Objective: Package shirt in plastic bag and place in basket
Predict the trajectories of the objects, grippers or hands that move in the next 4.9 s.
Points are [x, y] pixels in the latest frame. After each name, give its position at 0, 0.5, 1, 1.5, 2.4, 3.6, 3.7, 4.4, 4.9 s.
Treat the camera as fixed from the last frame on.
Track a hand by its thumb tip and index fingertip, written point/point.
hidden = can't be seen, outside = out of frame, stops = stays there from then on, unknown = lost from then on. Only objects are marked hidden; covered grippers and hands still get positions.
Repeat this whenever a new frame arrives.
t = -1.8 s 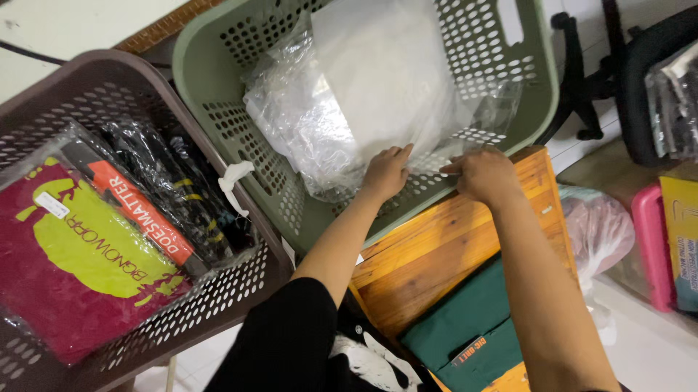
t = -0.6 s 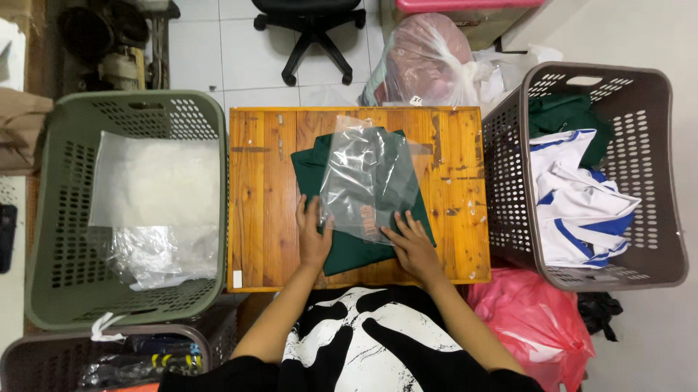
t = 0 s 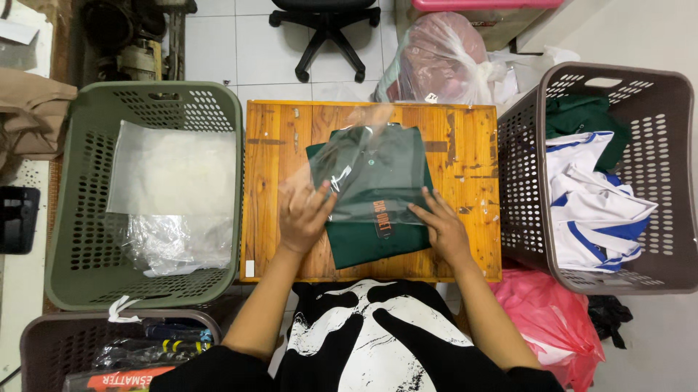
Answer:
folded dark green shirt: [370, 196] [370, 196] [373, 195] [376, 197] [379, 195] [432, 221] [433, 220] [432, 225] [432, 229]
clear plastic bag: [354, 169] [351, 196] [344, 194] [337, 194] [321, 167] [309, 159] [309, 159] [365, 52] [365, 52]
left hand: [325, 201]/[336, 194] [351, 259]/[340, 215] [360, 234]/[356, 205] [348, 239]/[353, 208] [366, 237]/[358, 205] [367, 240]/[366, 205] [369, 242]/[372, 208] [418, 265]/[429, 254] [434, 250]/[445, 228]
right hand: [428, 217]/[408, 208] [427, 235]/[410, 225] [403, 230]/[409, 204] [392, 242]/[393, 217] [411, 215]/[427, 192] [446, 195]/[467, 168] [447, 199]/[466, 170] [461, 234]/[456, 210] [456, 233]/[448, 211]

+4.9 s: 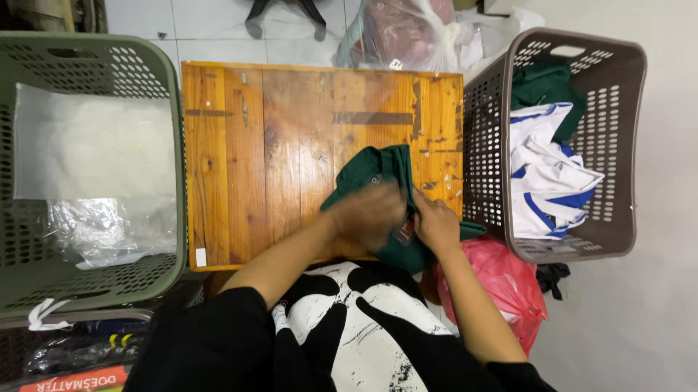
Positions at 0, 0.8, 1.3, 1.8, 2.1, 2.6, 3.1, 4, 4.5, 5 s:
folded dark green shirt: [395, 205] [395, 206] [418, 194] [407, 200] stops
clear plastic bag with white sticker: hidden hidden hidden hidden hidden [95, 221] [101, 214] [76, 131] [340, 159] [324, 155]
left hand: [397, 231]/[408, 209] [342, 203]/[338, 174] [327, 222]/[327, 205] [143, 205]/[141, 203] [129, 234]/[134, 232] [132, 237]/[138, 229] [121, 225]/[119, 250] [97, 204]/[70, 211] [286, 188]/[273, 165] [299, 205]/[287, 178]
right hand: [418, 211]/[411, 189] [417, 214]/[413, 192] [426, 172]/[430, 140] [173, 170]/[161, 167] [146, 208]/[137, 207] [134, 213]/[115, 191] [129, 199]/[116, 175] [104, 146]/[88, 152] [401, 160]/[404, 159] [391, 123]/[396, 101]

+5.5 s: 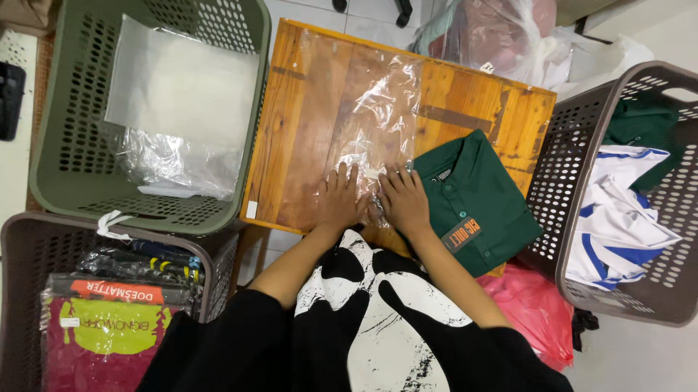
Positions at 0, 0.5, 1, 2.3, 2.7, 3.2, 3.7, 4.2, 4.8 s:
folded dark green shirt: [471, 205] [469, 205] [456, 217] [458, 230] [452, 230] [437, 228] [430, 217] [439, 224] [435, 239]
clear plastic bag with white sticker: [360, 125] [369, 142] [341, 128] [332, 118] [332, 111] [339, 101] [359, 93] stops
left hand: [368, 194]/[355, 166] [358, 216]/[364, 171] [365, 181]/[345, 146] [364, 208]/[370, 173] [363, 183]/[373, 165] [378, 167]/[389, 151] [396, 162]/[406, 144] [397, 184]/[401, 149] [393, 182]/[401, 151]
right hand: [379, 194]/[379, 176] [409, 185]/[415, 160] [476, 211]/[500, 190] [492, 201]/[518, 181] [486, 201]/[498, 192] [444, 203]/[441, 189] [442, 171]/[443, 157] [480, 209]/[479, 189] [430, 265]/[417, 253]

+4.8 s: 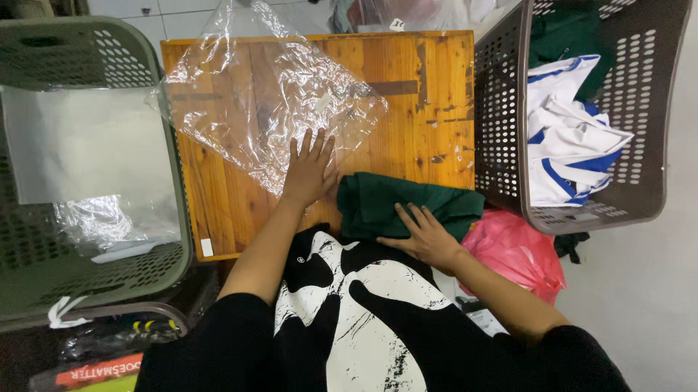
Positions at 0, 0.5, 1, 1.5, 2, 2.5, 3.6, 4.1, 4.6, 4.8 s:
folded dark green shirt: [406, 209] [405, 215] [399, 198] [398, 186] [392, 191] [384, 176] [372, 174] [371, 170] [371, 169] [379, 167]
clear plastic bag with white sticker: [267, 98] [275, 98] [281, 99] [302, 95] [313, 94] [327, 90] [341, 88] [339, 95] [335, 97] [341, 102]
left hand: [336, 173]/[333, 139] [331, 166]/[332, 141] [333, 158]/[347, 142] [334, 161]/[350, 141] [345, 169]/[361, 145] [339, 184]/[343, 148] [329, 176]/[322, 155] [329, 180]/[318, 153] [326, 183]/[310, 152] [331, 178]/[309, 147]
right hand: [397, 244]/[378, 237] [398, 245]/[381, 232] [429, 210]/[408, 191] [423, 191]/[403, 168] [389, 188]/[371, 162] [393, 175]/[390, 150] [384, 176]/[379, 144] [364, 168]/[383, 126] [398, 163]/[410, 137] [364, 199]/[367, 173]

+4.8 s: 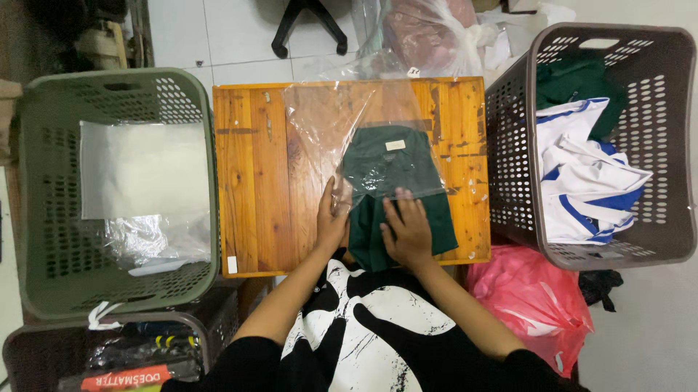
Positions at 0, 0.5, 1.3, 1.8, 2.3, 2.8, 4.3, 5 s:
folded dark green shirt: [395, 194] [389, 197] [382, 189] [371, 176] [365, 170] [364, 163] [370, 144] [368, 144]
left hand: [350, 204]/[332, 175] [350, 213]/[341, 180] [329, 190]/[283, 181] [339, 192]/[295, 165] [344, 194]/[302, 161] [344, 195]/[303, 161] [333, 221]/[325, 209] [337, 221]/[327, 205]
right hand: [381, 223]/[383, 198] [372, 214]/[367, 202] [373, 211]/[367, 186] [364, 195]/[355, 168] [372, 197]/[367, 169] [375, 223]/[369, 191] [375, 215]/[375, 178] [388, 213]/[412, 185]

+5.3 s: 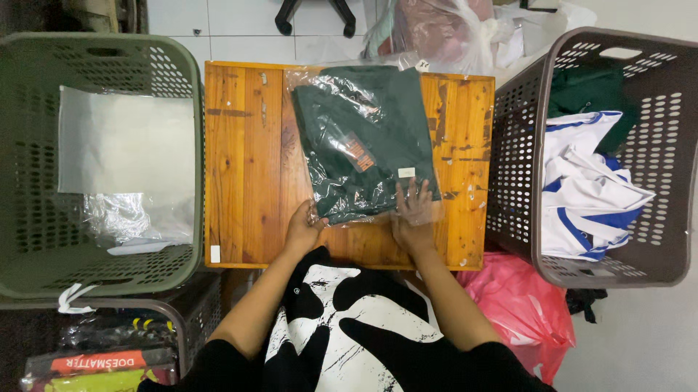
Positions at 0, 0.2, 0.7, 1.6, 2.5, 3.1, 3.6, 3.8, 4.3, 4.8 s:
folded dark green shirt: [365, 142] [363, 143] [358, 145] [358, 145] [358, 145] [356, 152] [377, 187] [378, 189] [377, 182] [375, 177]
clear plastic bag with white sticker: [365, 142] [363, 143] [362, 147] [362, 149] [353, 151] [355, 155] [377, 187] [379, 188] [377, 181] [375, 177]
left hand: [328, 220]/[319, 205] [329, 221]/[321, 205] [353, 253]/[355, 244] [414, 243]/[416, 221] [343, 245]/[311, 214] [335, 210]/[315, 180] [355, 192]/[345, 157] [364, 163]/[356, 128] [364, 159]/[357, 125] [349, 199]/[346, 169]
right hand: [392, 211]/[397, 184] [395, 209]/[405, 182] [392, 248]/[393, 228] [427, 226]/[429, 223] [404, 249]/[413, 215] [382, 194]/[395, 166] [395, 198]/[415, 169] [392, 160]/[410, 130] [386, 159]/[404, 130] [407, 196]/[421, 168]

